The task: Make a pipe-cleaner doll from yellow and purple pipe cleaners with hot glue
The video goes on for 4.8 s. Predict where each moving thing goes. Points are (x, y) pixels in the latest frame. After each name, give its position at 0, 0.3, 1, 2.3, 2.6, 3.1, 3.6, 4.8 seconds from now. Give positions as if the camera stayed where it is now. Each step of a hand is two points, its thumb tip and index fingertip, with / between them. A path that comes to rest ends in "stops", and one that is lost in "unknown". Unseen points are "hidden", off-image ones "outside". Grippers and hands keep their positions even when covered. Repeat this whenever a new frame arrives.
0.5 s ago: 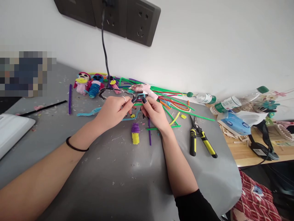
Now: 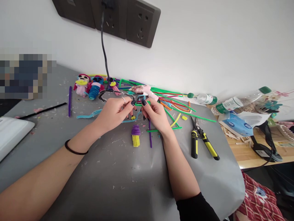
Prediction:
right hand: (143, 100)/(144, 111) (142, 101)/(141, 113) (143, 101)/(145, 111) (143, 101)/(145, 108) (146, 99)/(148, 107) (144, 102)/(145, 108) (143, 102)/(145, 108) (141, 105)/(143, 118)

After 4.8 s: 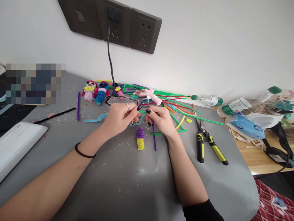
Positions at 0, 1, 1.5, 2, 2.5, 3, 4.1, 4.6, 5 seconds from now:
purple and yellow pipe-cleaner doll body: (141, 139) (141, 139) (141, 139) (141, 139) (141, 139) (141, 139) (121, 105) (128, 114) (139, 113)
short green pipe cleaner with curled ends: (143, 112) (143, 114) (144, 108) (144, 111) (145, 106) (155, 98) (141, 120) (141, 129) (141, 129)
left hand: (140, 108)/(134, 119) (147, 110)/(139, 118) (143, 106)/(139, 111) (137, 108)/(137, 115) (138, 107)/(137, 113) (138, 110)/(128, 122) (123, 99)/(125, 95) (132, 110)/(137, 107) (147, 115)/(146, 111)
right hand: (145, 109)/(147, 121) (144, 110)/(149, 121) (148, 105)/(148, 115) (147, 107)/(152, 115) (150, 104)/(151, 112) (162, 96)/(161, 105) (147, 110)/(152, 118) (154, 97)/(156, 94) (147, 98)/(151, 97)

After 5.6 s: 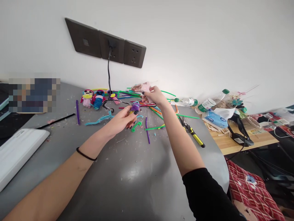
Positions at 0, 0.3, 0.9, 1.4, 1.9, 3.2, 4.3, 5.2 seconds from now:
purple and yellow pipe-cleaner doll body: (135, 110) (134, 111) (136, 111) (145, 114) (157, 114) (150, 92) (142, 90) (141, 95)
pink hot glue gun: (144, 88) (157, 86) (160, 96) (170, 106) (173, 109) (170, 109) (168, 110) (156, 119)
long green pipe cleaner: (166, 93) (139, 80) (152, 83) (179, 96) (180, 103) hidden hidden hidden
left hand: (141, 113)/(136, 115) (140, 114)/(137, 114) (141, 114)/(139, 113) (146, 119)/(150, 114) (155, 117)/(164, 116) (154, 94)/(153, 91) (147, 91)/(147, 89) (148, 97)/(145, 97)
right hand: (142, 94)/(146, 92) (150, 93)/(157, 91) (158, 104)/(156, 100) (172, 109)/(170, 110) (176, 114)/(173, 115) (164, 112)/(168, 118) (161, 115)/(164, 119) (154, 123)/(154, 123)

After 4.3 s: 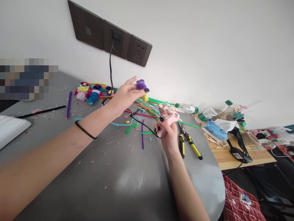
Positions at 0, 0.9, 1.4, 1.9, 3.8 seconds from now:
purple and yellow pipe-cleaner doll body: (142, 90) (141, 94) (98, 119) (51, 147) (25, 183)
pink hot glue gun: (168, 115) (153, 122) (160, 117) (164, 108) (150, 113)
left hand: (148, 91)/(148, 89) (147, 97)/(144, 97) unknown
right hand: (159, 119)/(162, 124) (150, 127)/(151, 127) (156, 122)/(157, 122) (156, 112)/(160, 111) (134, 157)/(121, 147)

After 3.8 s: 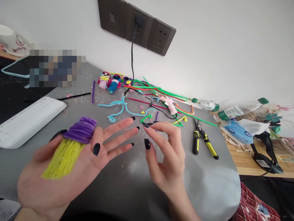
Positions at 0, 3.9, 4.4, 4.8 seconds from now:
purple and yellow pipe-cleaner doll body: (71, 146) hidden (105, 125) (101, 124)
right hand: (152, 142)/(143, 131) (184, 119)/(180, 118) (181, 105)/(179, 107) (152, 126)/(148, 124)

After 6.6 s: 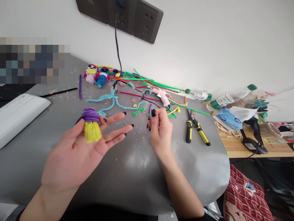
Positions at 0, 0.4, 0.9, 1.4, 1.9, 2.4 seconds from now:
purple and yellow pipe-cleaner doll body: (91, 124) (87, 122) (86, 120) (115, 124) (123, 131) (123, 131)
left hand: (88, 115)/(99, 120) (84, 112)/(96, 117) (83, 111)/(93, 117) (119, 127)/(120, 127) (120, 112)/(128, 110) (117, 109)/(122, 111)
right hand: (151, 114)/(149, 122) (154, 105)/(154, 113) (139, 85)/(133, 84) (130, 95)/(129, 105) (128, 109)/(129, 114) (126, 110)/(127, 117)

